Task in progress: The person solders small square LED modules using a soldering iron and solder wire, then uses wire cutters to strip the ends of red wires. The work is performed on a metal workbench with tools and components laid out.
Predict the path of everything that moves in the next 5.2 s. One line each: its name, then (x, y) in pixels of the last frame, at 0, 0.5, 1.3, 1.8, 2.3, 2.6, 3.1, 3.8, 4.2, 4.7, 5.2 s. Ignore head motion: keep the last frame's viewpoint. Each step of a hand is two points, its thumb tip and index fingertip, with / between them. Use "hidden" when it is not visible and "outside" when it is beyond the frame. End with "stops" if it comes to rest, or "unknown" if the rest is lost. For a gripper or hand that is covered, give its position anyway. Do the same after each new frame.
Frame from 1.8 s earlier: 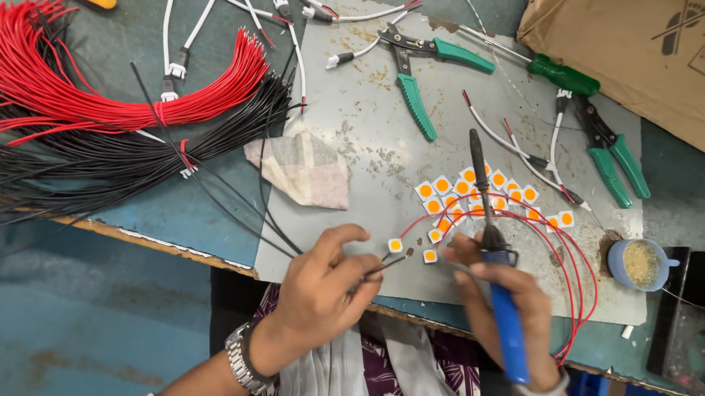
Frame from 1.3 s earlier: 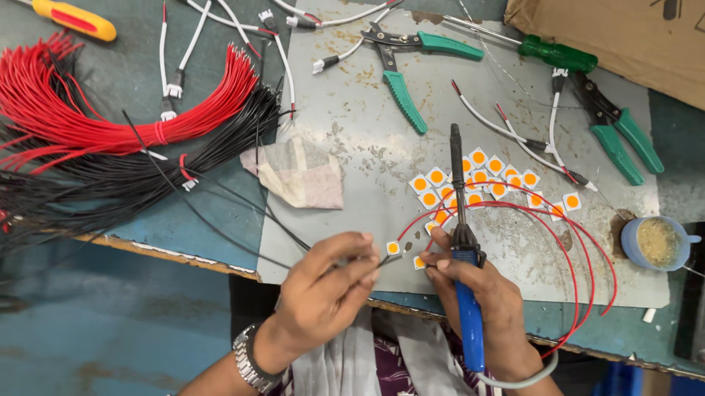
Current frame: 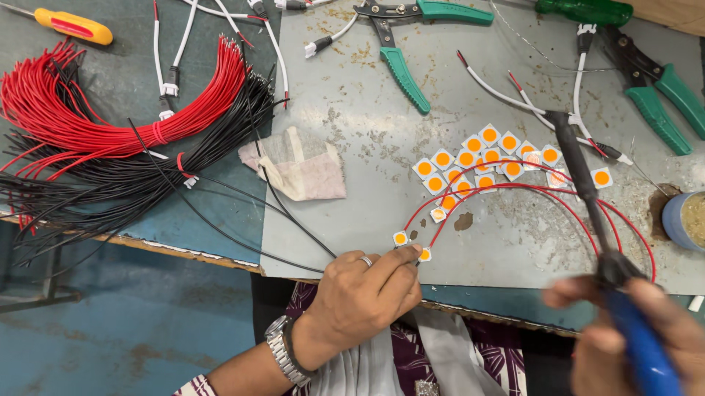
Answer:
blue soldering iron: (615, 275) (539, 319) (504, 311) (513, 291) (516, 297) (538, 296) (554, 276) (462, 186) (453, 255) (474, 233) (487, 221)
LED module with red lead: (424, 254) (411, 252) (415, 252) (416, 250) (420, 251) (422, 250) (424, 249) (423, 246) (423, 208) (437, 219) (437, 219)
LED module with red lead: (438, 215) (438, 215) (438, 215) (438, 215) (438, 215) (438, 215) (438, 215) hidden hidden (440, 255) (440, 255)
black wire: (281, 205) (274, 202) (282, 206) (282, 205) (281, 203) (282, 202) (279, 197) (276, 189) (270, 208) (282, 199) (282, 199)
black wire: (207, 221) (207, 221) (207, 221) (207, 221) (207, 221) (207, 221) (207, 221) (207, 221) (207, 221) (221, 240) (237, 241)
left hand: (407, 270)/(399, 269) (393, 277)/(383, 269) (390, 284)/(377, 274) (387, 280)/(373, 272) (391, 281)/(376, 273) (393, 276)/(379, 270) (394, 273)/(381, 266) (390, 273)/(380, 266) (367, 247)/(364, 231) (395, 276)/(398, 261) (420, 280)/(410, 272)
right hand: (597, 307)/(611, 294) (565, 325)/(571, 317) (513, 316)/(515, 298) (530, 288)/(532, 276) (538, 296)/(541, 284) (562, 293)/(562, 283) (572, 263)/(579, 266) (422, 216)/(433, 203) (416, 275)/(426, 269) (441, 261)/(451, 248) (447, 253)/(467, 235)

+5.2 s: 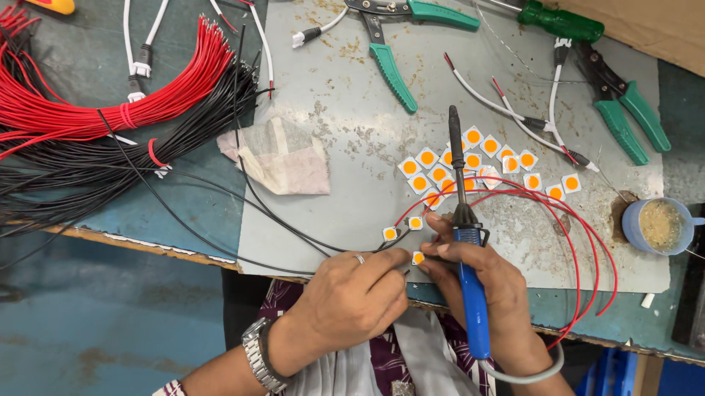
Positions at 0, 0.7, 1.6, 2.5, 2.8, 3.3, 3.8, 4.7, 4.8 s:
blue soldering iron: (467, 233) (481, 242) (475, 243) (621, 297) (617, 333) (542, 321) (533, 306) (542, 302) (543, 301)
left hand: (401, 290)/(391, 283) (406, 294)/(399, 282) (420, 289)/(412, 282) (417, 281)/(416, 271) (414, 282)/(413, 267) (414, 287)/(407, 281) (413, 285)/(406, 277) (416, 277)/(412, 272) (416, 277)/(412, 272)
right hand: (427, 263)/(448, 247) (448, 266)/(464, 254) (457, 265)/(457, 251) (617, 354)/(640, 318) (667, 367)/(653, 341) (559, 319)/(564, 308) (540, 299)/(543, 287) (552, 298)/(553, 287) (552, 296)/(552, 287)

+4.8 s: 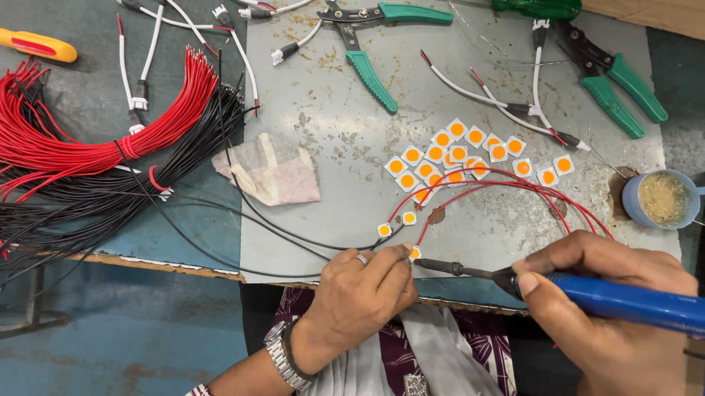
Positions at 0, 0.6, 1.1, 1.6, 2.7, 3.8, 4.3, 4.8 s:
blue soldering iron: (523, 284) (513, 280) (533, 280) (511, 276) (577, 291) outside outside outside
LED module with red lead: (384, 230) (384, 230) (384, 230) (384, 230) (384, 230) (423, 182) hidden hidden
LED module with red lead: (409, 218) (409, 218) (409, 218) (409, 218) (409, 218) (429, 182) hidden hidden
LED module with red lead: (414, 253) (413, 254) (413, 252) (413, 251) (414, 254) (455, 215) outside outside
left hand: (402, 271)/(397, 266) (404, 273)/(400, 264) (404, 270)/(398, 264) (403, 268)/(397, 265) (405, 271)/(394, 273) (399, 193)/(361, 181) unknown
right hand: (531, 277)/(531, 269) (515, 274)/(518, 263) (546, 273)/(544, 262) (513, 270)/(515, 264) (594, 290)/(595, 285) outside outside outside

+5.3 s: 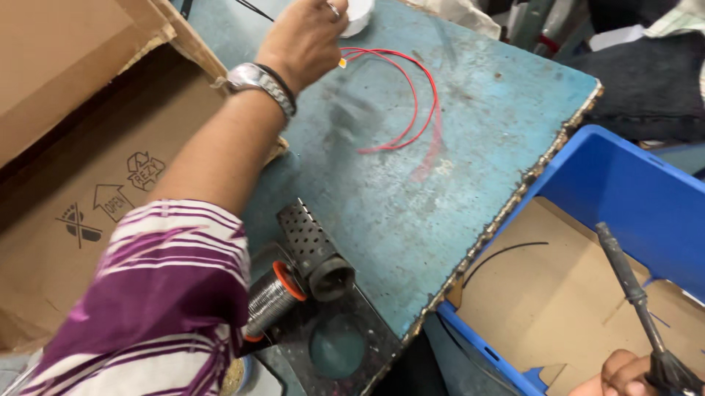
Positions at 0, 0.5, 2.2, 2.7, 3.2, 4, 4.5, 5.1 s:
blue soldering iron: (659, 350) (534, 361) hidden outside outside outside outside outside
green screwdriver: (47, 341) (47, 341) (47, 341) (47, 341) (47, 341) (5, 333) (2, 357) outside
left hand: (327, 51)/(319, 46) (317, 91)/(319, 95) outside outside outside (67, 311)/(54, 303) (93, 317)/(86, 310) outside/(17, 380)
right hand: (636, 368)/(632, 390) (570, 373)/(568, 368) outside/(369, 385) outside/(301, 390) outside outside outside outside

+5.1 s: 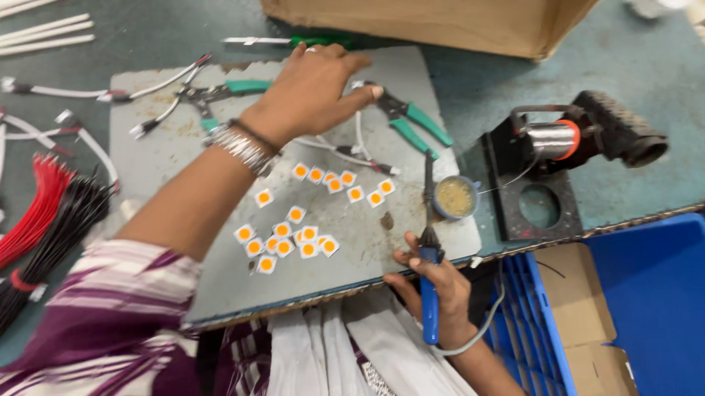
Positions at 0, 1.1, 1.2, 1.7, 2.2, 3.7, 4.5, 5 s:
blue soldering iron: (430, 251) (493, 254) (514, 266) (501, 248) (357, 211) (352, 190) (319, 200) (310, 221)
loose length of solder wire: (240, 26) (240, 26) (244, 33) (264, 69) (298, 163) (289, 141) (279, 136) (277, 140)
left hand: (374, 95)/(363, 62) (327, 165)/(326, 155) (360, 117)/(364, 107) (287, 126)/(281, 125) (308, 283)/(304, 273) (301, 279)/(295, 265) (287, 286)/(279, 275) (281, 287)/(275, 274)
right hand: (388, 276)/(417, 260) (451, 271)/(483, 271) (465, 284)/(500, 283) (455, 265)/(485, 255) (338, 256)/(343, 224) (332, 232)/(339, 200) (323, 232)/(303, 216) (328, 257)/(299, 241)

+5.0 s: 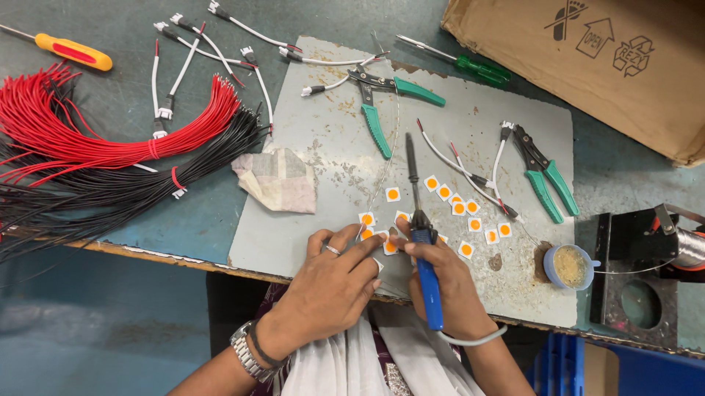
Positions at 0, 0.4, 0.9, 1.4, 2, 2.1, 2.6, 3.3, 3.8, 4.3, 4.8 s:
blue soldering iron: (422, 234) (484, 238) (448, 255) (490, 207) (536, 213) (521, 215) (511, 243) (539, 237) (569, 264) (597, 296) (562, 272)
loose length of solder wire: (395, 143) (410, 139) (428, 134) (445, 129) (452, 82) (468, 91) (469, 104) (339, 152) (362, 138) (367, 114) (368, 124)
pile of square orange LED modules: (394, 235) (412, 243) (414, 233) (437, 233) (433, 242) (435, 240) (429, 248) stops
left hand: (375, 284)/(372, 270) (386, 294)/(381, 282) (396, 289)/(396, 271) (429, 242)/(432, 225) (437, 210)/(444, 189) (443, 224)/(452, 204) (424, 234)/(426, 223) (347, 241)/(348, 234) (408, 250)/(402, 249) (421, 247)/(415, 243) (427, 256)/(420, 250)
right hand: (419, 273)/(411, 249) (452, 271)/(469, 249) (439, 291)/(438, 268) (468, 249)/(484, 212) (499, 254)/(522, 219) (493, 256)/(509, 220) (482, 279)/(498, 251) (501, 266)/(527, 248) (553, 301)/(580, 272) (638, 291)/(631, 303) (581, 260)/(575, 267)

